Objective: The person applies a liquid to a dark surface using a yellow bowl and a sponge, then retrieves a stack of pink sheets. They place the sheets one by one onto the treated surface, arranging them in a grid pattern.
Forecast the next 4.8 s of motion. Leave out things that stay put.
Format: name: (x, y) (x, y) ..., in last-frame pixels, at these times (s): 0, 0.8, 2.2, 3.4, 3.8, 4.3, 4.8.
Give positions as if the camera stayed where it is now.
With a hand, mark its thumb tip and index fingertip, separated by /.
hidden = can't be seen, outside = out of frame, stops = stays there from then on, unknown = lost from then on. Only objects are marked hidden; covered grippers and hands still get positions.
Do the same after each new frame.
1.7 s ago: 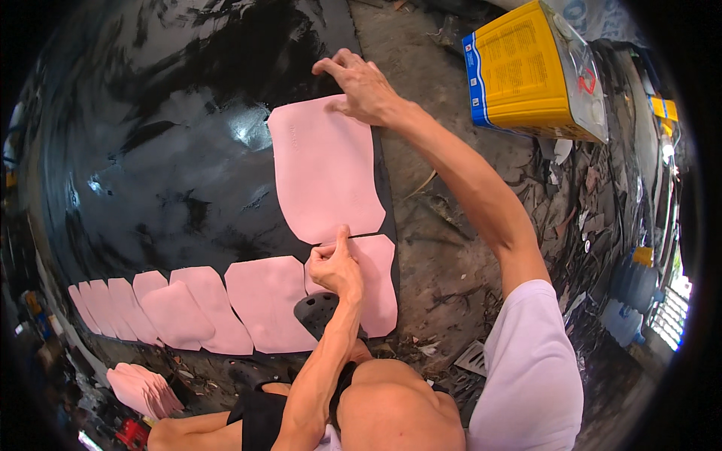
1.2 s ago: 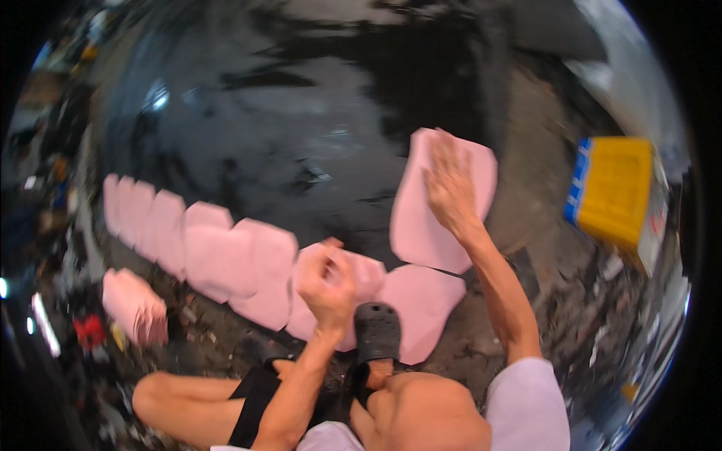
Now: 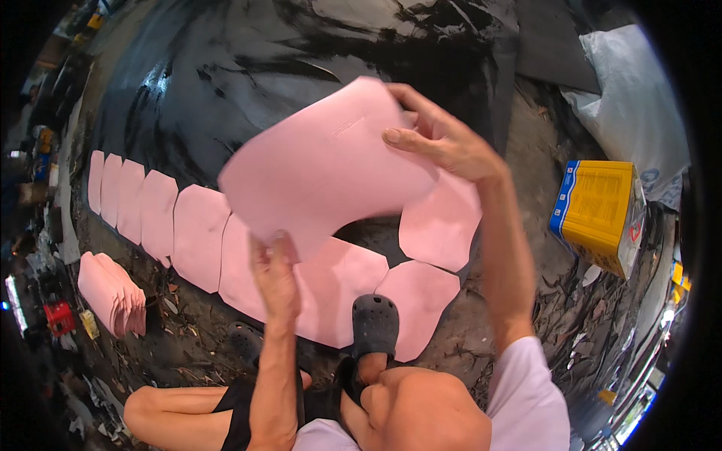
pink sheet: (327, 167) (365, 179) stops
pink sheet: hidden hidden hidden (143, 200) (263, 155) (290, 157) (283, 158)
left hand: (279, 235)/(271, 215) (367, 237)/(355, 246) (113, 333)/(112, 349) (142, 244)/(157, 225) (271, 209)/(268, 212) (299, 207)/(287, 219) (301, 214)/(291, 195)
right hand: (385, 135)/(372, 103) (390, 133)/(381, 118) (339, 247)/(341, 223) (175, 174)/(178, 152) (289, 109)/(279, 89) (317, 115)/(311, 99) (295, 180)/(273, 158)

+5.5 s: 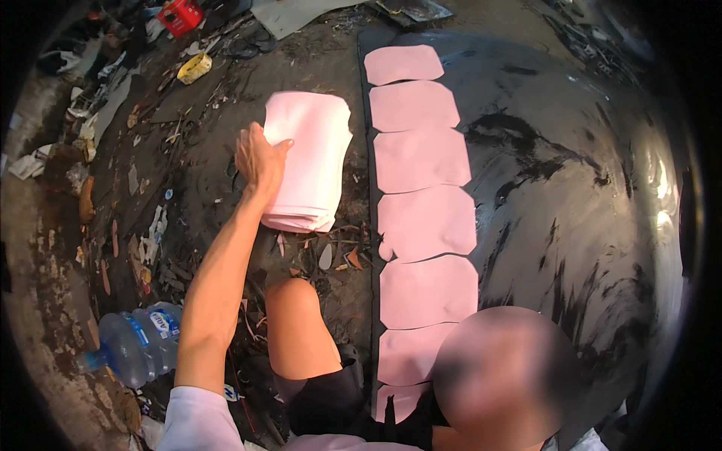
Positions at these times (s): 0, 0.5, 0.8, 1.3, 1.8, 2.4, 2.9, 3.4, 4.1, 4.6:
pink sheet: (307, 152) (500, 235) (525, 269) (513, 284) stops
pink sheet: hidden hidden hidden hidden hidden hidden hidden (502, 122) (542, 184) (523, 216)
left hand: (286, 136)/(263, 132) (492, 257)/(485, 245) (474, 270)/(468, 257) (477, 305)/(467, 303) (478, 306)/(482, 280) (284, 145)/(254, 140) (299, 148)/(274, 151) (471, 154)/(466, 160) (485, 219)/(478, 210) (472, 243)/(462, 239)
right hand: (503, 338)/(514, 331) (546, 257)/(551, 232) (556, 275)/(562, 249) (540, 292)/(543, 284) (548, 291)/(562, 275) (505, 289)/(526, 279) (491, 296)/(521, 283) (494, 207)/(470, 194) (558, 215)/(560, 201) (537, 241)/(543, 228)

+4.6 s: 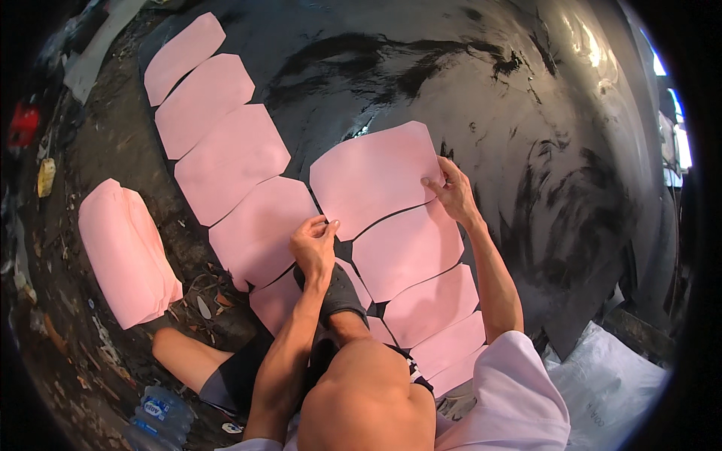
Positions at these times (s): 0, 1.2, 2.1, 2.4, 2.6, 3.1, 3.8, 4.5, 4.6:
pink sheet: hidden hidden (287, 221) (337, 210) (338, 111) (337, 105) (339, 111) stops
left hand: (336, 221)/(324, 219) (112, 256)/(103, 269) (243, 245)/(237, 233) (290, 240)/(281, 230) (282, 164)/(271, 154) (298, 146)/(282, 140) (324, 152)/(300, 115) (116, 260)/(109, 271) (110, 263)/(103, 269)
right hand: (424, 181)/(430, 158) (337, 196)/(339, 159) (331, 222)/(337, 199) (389, 211)/(408, 172) (399, 110)/(397, 93) (387, 101)/(393, 86) (322, 135)/(317, 102) (333, 184)/(341, 145) (331, 184)/(339, 144)

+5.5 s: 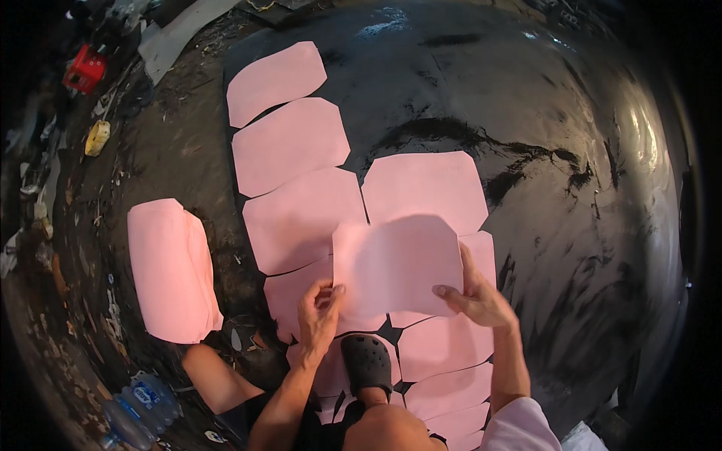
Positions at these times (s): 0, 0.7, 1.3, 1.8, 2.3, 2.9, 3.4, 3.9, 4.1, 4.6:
pink sheet: (397, 268) (408, 116) stops
pink sheet: hidden hidden hidden hidden hidden hidden hidden (185, 263) (155, 292) (143, 211)
left hand: (342, 288)/(339, 285) (363, 139)/(351, 132) (358, 133)/(350, 126) (358, 137)/(345, 133) (373, 138)/(368, 106) (183, 209)/(178, 174) (166, 256)/(148, 251) (155, 257)/(149, 251) (142, 297)/(132, 286) (88, 213)/(72, 241)
right hand: (438, 285)/(450, 239) (455, 120)/(464, 104) (457, 118)/(460, 102) (454, 117)/(460, 103) (441, 98)/(455, 72) (415, 111)/(427, 88) (405, 205)/(421, 173) (376, 157)/(373, 141) (424, 116)/(425, 96) (425, 97)/(427, 87)

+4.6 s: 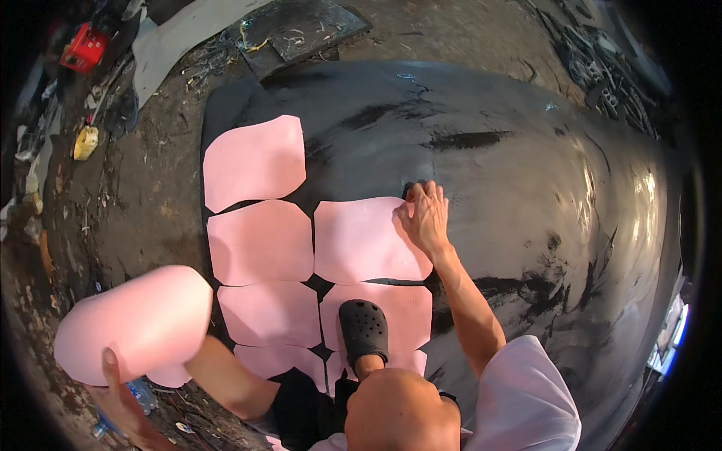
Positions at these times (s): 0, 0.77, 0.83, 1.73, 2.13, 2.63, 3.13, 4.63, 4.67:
pink sheet: (135, 324) (326, 243) (331, 252) (370, 158) (368, 158) (368, 150) stops
left hand: (100, 349)/(85, 345) (288, 257)/(278, 237) (298, 274)/(284, 255) (318, 177)/(308, 168) (316, 177)/(305, 167) (351, 171)/(336, 135) (318, 201)/(297, 171) (205, 417)/(194, 360) (214, 436)/(209, 384)
right hand: (406, 209)/(411, 197) (400, 228)/(382, 220) (389, 246)/(383, 233) (417, 165)/(424, 156) (414, 169)/(424, 155) (359, 169)/(363, 137) (396, 208)/(417, 177) (364, 428)/(348, 398) (346, 446)/(330, 416)

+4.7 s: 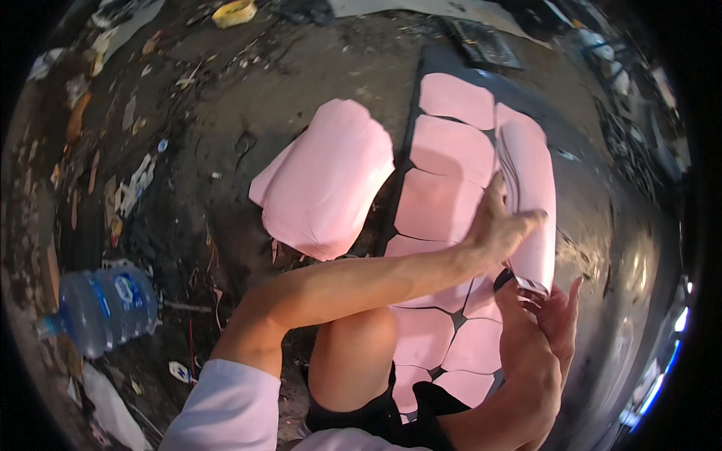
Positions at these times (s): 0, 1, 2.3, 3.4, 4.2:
small bunch of pink sheets: (527, 209) (459, 345) (465, 354) stops
left hand: (546, 212)/(522, 177) (424, 312)/(418, 289) outside (438, 446)/(432, 444) (438, 447)/(432, 450)
right hand: (574, 269)/(543, 265) (450, 370)/(468, 366) outside (483, 450)/(492, 446) outside

